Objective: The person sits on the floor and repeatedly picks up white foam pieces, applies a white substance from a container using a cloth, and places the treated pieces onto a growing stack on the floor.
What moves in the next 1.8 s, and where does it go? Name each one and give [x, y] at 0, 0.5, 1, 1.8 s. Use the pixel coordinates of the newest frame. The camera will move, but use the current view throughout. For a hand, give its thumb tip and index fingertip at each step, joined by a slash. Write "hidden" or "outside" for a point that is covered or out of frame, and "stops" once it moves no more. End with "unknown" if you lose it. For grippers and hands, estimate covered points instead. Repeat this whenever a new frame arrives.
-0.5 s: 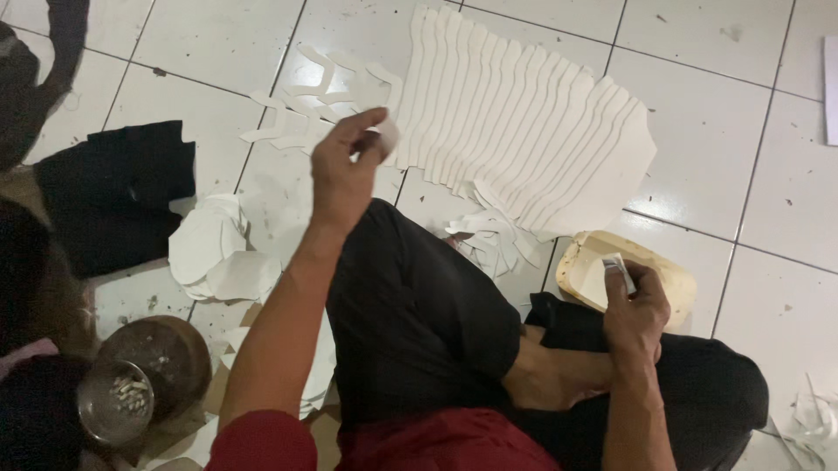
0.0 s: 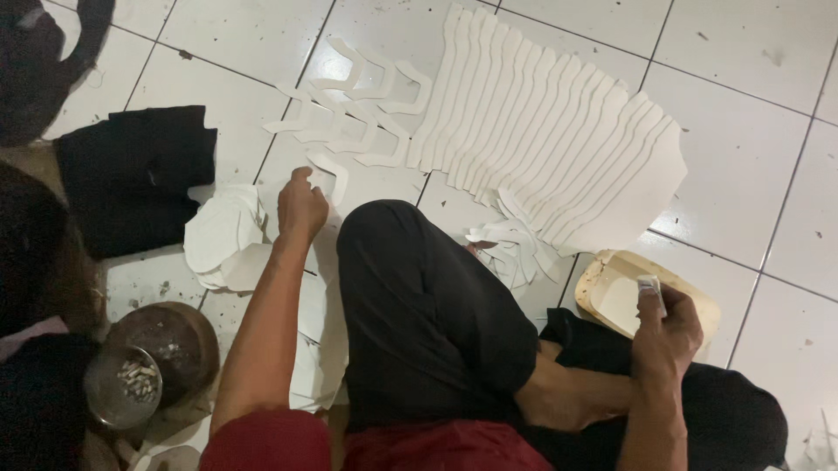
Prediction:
U-shaped white foam piece: [334, 171] [334, 171] [324, 168] [322, 69]
small folded white cloth applicator: [649, 292] [654, 292] [662, 288] [675, 296]
left hand: [313, 189]/[307, 172] [331, 208]/[336, 209] [290, 176]/[299, 165] [289, 79]/[302, 67]
right hand: [649, 288]/[652, 289] [654, 288]/[656, 289] [664, 281]/[663, 290] [675, 293]/[670, 297]

